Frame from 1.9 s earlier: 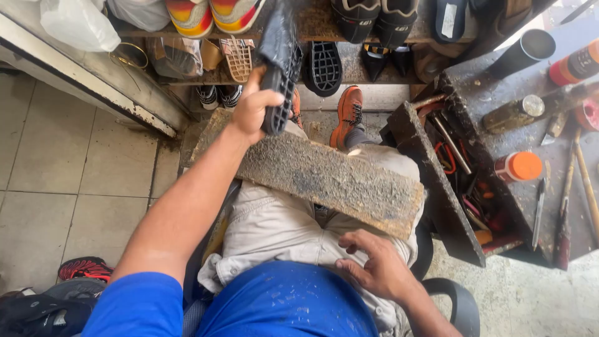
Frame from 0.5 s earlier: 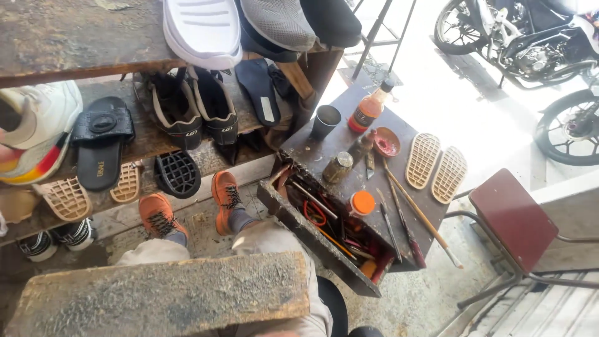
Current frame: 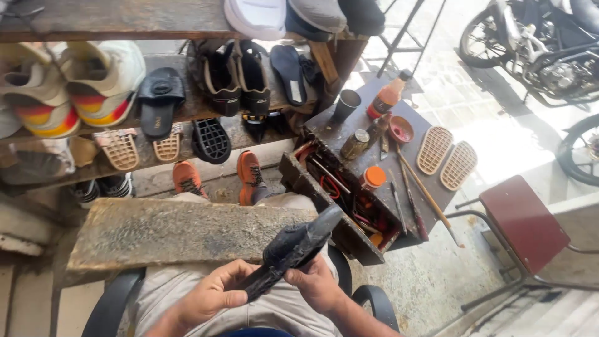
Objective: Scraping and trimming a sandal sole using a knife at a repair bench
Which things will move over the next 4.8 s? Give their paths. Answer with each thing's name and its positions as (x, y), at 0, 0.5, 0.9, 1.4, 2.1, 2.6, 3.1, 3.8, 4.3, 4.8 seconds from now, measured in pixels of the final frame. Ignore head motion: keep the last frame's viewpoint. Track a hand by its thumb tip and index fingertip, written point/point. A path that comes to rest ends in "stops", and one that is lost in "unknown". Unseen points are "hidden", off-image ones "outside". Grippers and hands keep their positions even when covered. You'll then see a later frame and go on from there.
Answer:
black slide sandal with grid sole: (288, 253) (238, 271) (232, 257) (229, 262) (226, 258) (228, 259) (224, 261) (226, 263) (233, 263) (227, 264)
knife with dark red handle: (416, 217) (416, 217) (416, 215) (415, 208) (437, 222) (431, 229) (358, 253) (260, 232) (268, 231) (277, 232)
left hand: (244, 304)/(255, 282) (226, 253)/(262, 218) (204, 240)/(245, 215) (209, 235)/(235, 221) (213, 227)/(238, 222) (211, 221)/(239, 217) (200, 223)/(236, 217) (196, 214)/(238, 214) (204, 219)/(243, 217) (207, 234)/(237, 219)
right hand: (286, 276)/(276, 258) (260, 311)/(264, 280) (408, 222)/(414, 218) (415, 212)/(420, 210) (435, 216)/(427, 221) (429, 222)/(425, 212) (347, 260)/(335, 247) (224, 243)/(226, 234) (229, 239)/(229, 233) (237, 233)/(237, 230)

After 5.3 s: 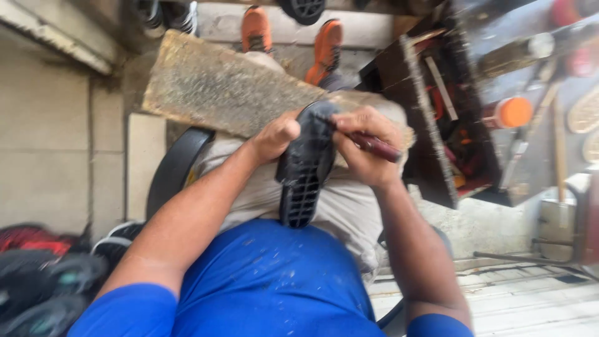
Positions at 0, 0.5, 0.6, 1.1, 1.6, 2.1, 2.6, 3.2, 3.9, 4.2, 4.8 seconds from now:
black slide sandal with grid sole: (307, 163) (304, 169) (304, 170) (311, 174) (317, 178) (315, 180) (316, 171) (317, 170) (317, 171) (317, 169) (315, 174)
knife with dark red handle: (362, 139) (351, 154) (359, 142) (443, 115) (401, 143) (412, 139) (422, 150) (411, 143) (414, 130) (414, 114) (391, 126)
left hand: (297, 125)/(330, 118) (287, 132)/(328, 120) (283, 130)/(329, 112) (319, 134)/(332, 125) (326, 149)/(338, 137) (330, 147)/(337, 135) (327, 143)/(335, 130) (325, 146)/(334, 133) (328, 146)/(335, 135) (328, 151)/(336, 139) (326, 150)/(332, 140)
right hand: (334, 134)/(337, 131) (324, 144)/(325, 145) (328, 137)/(328, 142) (416, 109)/(425, 97) (374, 139)/(378, 134) (380, 131)/(383, 126) (394, 150)/(409, 142) (381, 140)/(391, 137) (379, 139)/(385, 135) (379, 122)/(390, 119) (365, 126)/(375, 121)

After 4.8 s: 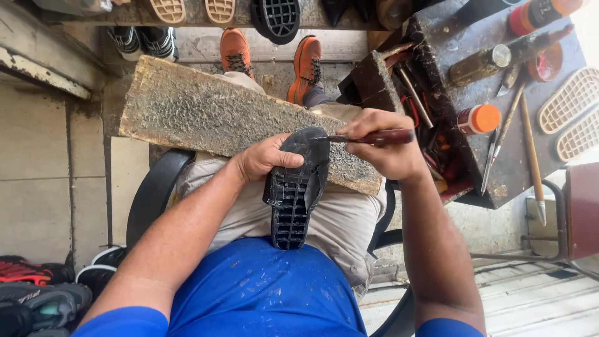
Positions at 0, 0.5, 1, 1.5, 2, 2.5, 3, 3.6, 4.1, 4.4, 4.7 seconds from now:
black slide sandal with grid sole: (298, 187) (299, 184) (300, 185) (303, 187) (305, 188) (301, 187) (302, 185) (303, 183) (236, 269) (233, 266) (235, 262)
knife with dark red handle: (367, 138) (375, 143) (367, 153) (363, 161) (367, 161) (359, 169) (362, 169) (397, 143) (341, 270) (355, 271) (348, 281)
left hand: (306, 164)/(313, 153) (309, 161)/(315, 151) (305, 149)/(321, 136) (304, 155)/(322, 141) (309, 157)/(327, 146) (299, 162)/(328, 149) (304, 168)/(320, 149) (303, 151)/(317, 141) (288, 221)/(296, 253) (281, 224)/(292, 245) (279, 218)/(292, 237)
right hand: (342, 139)/(351, 134) (350, 145)/(361, 138) (344, 142)/(354, 140) (335, 151)/(341, 151) (334, 151)/(339, 151) (325, 161)/(329, 162) (331, 156)/(340, 153) (376, 138)/(385, 140) (328, 277)/(328, 267) (337, 281)/(340, 278) (329, 286)/(330, 284)

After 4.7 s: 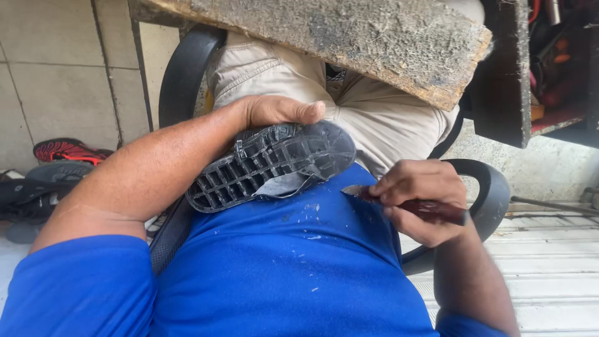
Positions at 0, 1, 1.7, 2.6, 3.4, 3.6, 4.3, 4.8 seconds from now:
black slide sandal with grid sole: (271, 167) (273, 169) (274, 170) (271, 164) (353, 121) (350, 123) (343, 128) (348, 108)
knife with dark red handle: (407, 203) (392, 200) (416, 186) (464, 104) (398, 190) (387, 194) (396, 186) (505, 199)
left hand: (326, 121)/(339, 147) (319, 121)/(337, 140) (312, 124)/(327, 150) (299, 99)/(341, 122) (357, 62)/(376, 82) (352, 63)/(370, 82) (347, 75)/(358, 93) (345, 55)/(353, 60)
right hand: (381, 205)/(383, 203) (375, 193)/(385, 192) (400, 176)/(407, 178) (439, 93)/(449, 92) (361, 178)/(369, 179) (357, 183)/(365, 184) (355, 181)/(367, 186) (456, 211)/(461, 206)

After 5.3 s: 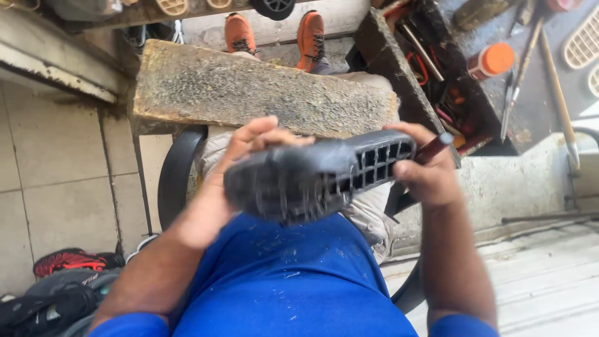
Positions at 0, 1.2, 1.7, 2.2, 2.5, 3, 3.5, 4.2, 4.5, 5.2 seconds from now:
black slide sandal with grid sole: (318, 176) (304, 204) (303, 206) (302, 207) (304, 205) (293, 204) (301, 210) (294, 206) (290, 212) (293, 204)
knife with dark red handle: (426, 153) (357, 213) (350, 203) (361, 183) (368, 158) (349, 192) (377, 137) (387, 163) (387, 194) (386, 175)
left hand: (258, 192)/(275, 147) (287, 207)/(320, 156) (287, 209)/(319, 159) (288, 208)/(319, 157) (290, 208)/(323, 153) (271, 187)/(314, 130) (285, 168)/(322, 132) (284, 168)/(313, 130) (285, 166)/(313, 135) (287, 165)/(311, 138)
right hand: (396, 171)/(386, 132) (328, 205)/(333, 207) (321, 193)/(325, 197) (326, 168)/(329, 166) (326, 164)/(332, 160) (314, 195)/(321, 186) (345, 133)/(357, 131) (345, 162)/(360, 154) (347, 203)/(351, 201) (348, 182)/(354, 183)

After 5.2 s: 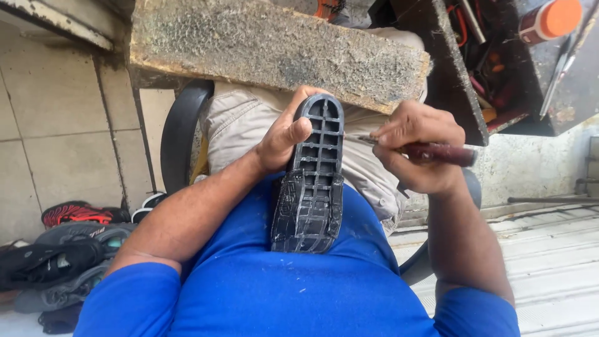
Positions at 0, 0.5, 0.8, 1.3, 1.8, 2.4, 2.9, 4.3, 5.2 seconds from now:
black slide sandal with grid sole: (310, 175) (309, 177) (308, 176) (308, 176) (306, 177) (307, 175) (305, 178) (260, 189) (257, 219)
knife with dark red handle: (418, 150) (415, 144) (404, 140) (410, 134) (404, 166) (401, 170) (398, 168) (440, 177) (418, 166)
left hand: (308, 132)/(334, 102) (311, 130)/(334, 100) (313, 131)/(332, 102) (313, 131)/(329, 99) (313, 135)/(331, 102) (314, 132)/(329, 104) (315, 128)/(327, 100) (323, 104)/(342, 150) (309, 176)/(337, 183)
right hand: (373, 155)/(380, 157) (370, 147)/(380, 143) (353, 140)/(367, 138) (354, 134)/(364, 131) (351, 162)/(359, 162) (348, 172)/(356, 172) (347, 162)/(355, 164) (386, 178)/(393, 171) (362, 179)/(372, 172)

